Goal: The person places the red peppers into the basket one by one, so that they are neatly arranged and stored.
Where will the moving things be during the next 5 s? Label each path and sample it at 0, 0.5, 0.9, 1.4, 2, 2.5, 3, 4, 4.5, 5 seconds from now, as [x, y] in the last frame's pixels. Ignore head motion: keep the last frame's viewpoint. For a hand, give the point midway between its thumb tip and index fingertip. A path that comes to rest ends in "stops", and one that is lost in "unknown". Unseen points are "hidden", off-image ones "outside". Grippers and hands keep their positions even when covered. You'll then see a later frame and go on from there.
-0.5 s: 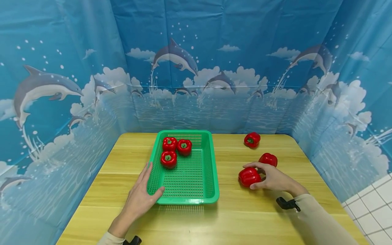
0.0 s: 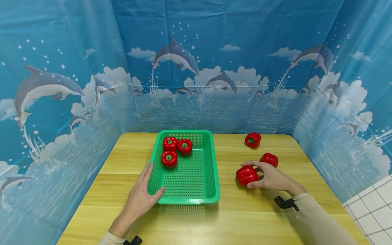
red bell pepper: [247, 176] [245, 174] [242, 171] [239, 169] [233, 166] [227, 161] [220, 156] [201, 150] [194, 148] [189, 148]
right hand: [251, 175] [249, 174] [247, 170] [244, 168] [237, 164] [232, 160] [223, 154] [206, 148] [200, 146] [193, 146]

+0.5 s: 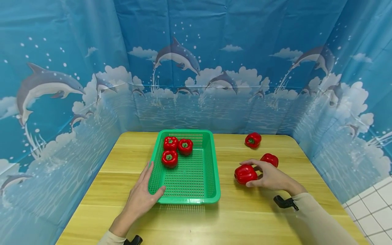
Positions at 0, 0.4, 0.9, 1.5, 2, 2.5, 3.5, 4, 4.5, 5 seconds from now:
red bell pepper: [246, 174] [243, 171] [240, 169] [234, 166] [228, 161] [221, 156] [202, 149] [195, 148] [190, 147] [188, 151]
right hand: [250, 174] [247, 170] [245, 168] [238, 164] [232, 160] [224, 154] [207, 148] [201, 146] [194, 146] [193, 151]

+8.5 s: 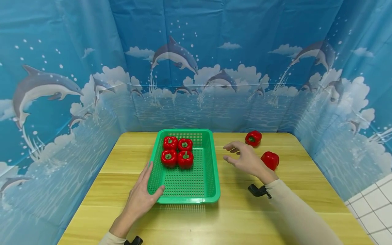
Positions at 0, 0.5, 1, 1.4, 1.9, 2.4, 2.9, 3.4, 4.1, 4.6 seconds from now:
red bell pepper: [270, 161] [270, 161] [270, 161] [270, 161] [269, 161] [267, 161] [265, 161] [263, 161] [257, 160] [251, 160]
right hand: [230, 153] [244, 152] [256, 154] [264, 157] [268, 158] [268, 160] [265, 160] [265, 160] [257, 159] [252, 160]

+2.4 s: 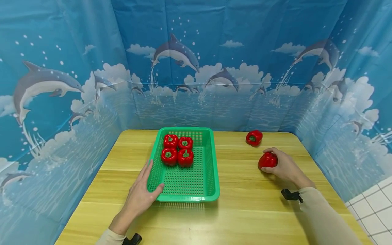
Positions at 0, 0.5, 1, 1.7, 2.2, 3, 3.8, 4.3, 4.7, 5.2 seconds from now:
red bell pepper: [268, 161] [265, 161] [263, 161] [257, 160] [251, 160] [241, 163] [231, 162] [224, 161] [218, 160] [210, 159]
right hand: [268, 160] [266, 160] [266, 160] [258, 159] [252, 159] [244, 160] [234, 160] [229, 159] [224, 157] [215, 156]

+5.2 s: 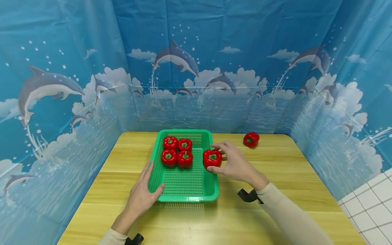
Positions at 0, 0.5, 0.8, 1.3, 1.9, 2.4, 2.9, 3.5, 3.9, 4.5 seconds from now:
red bell pepper: [212, 159] [204, 162] [197, 163] [187, 165] [176, 168] [172, 169] [169, 170] [167, 172] stops
right hand: [215, 157] [205, 161] [199, 164] [188, 165] [179, 168] [176, 169] [173, 169] [173, 170] [175, 169] [182, 162]

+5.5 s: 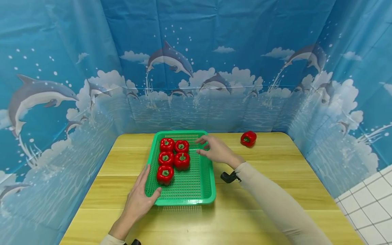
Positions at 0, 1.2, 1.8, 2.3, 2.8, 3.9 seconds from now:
right hand: [202, 148] [235, 136] [245, 137] [248, 137] [248, 138] [250, 142]

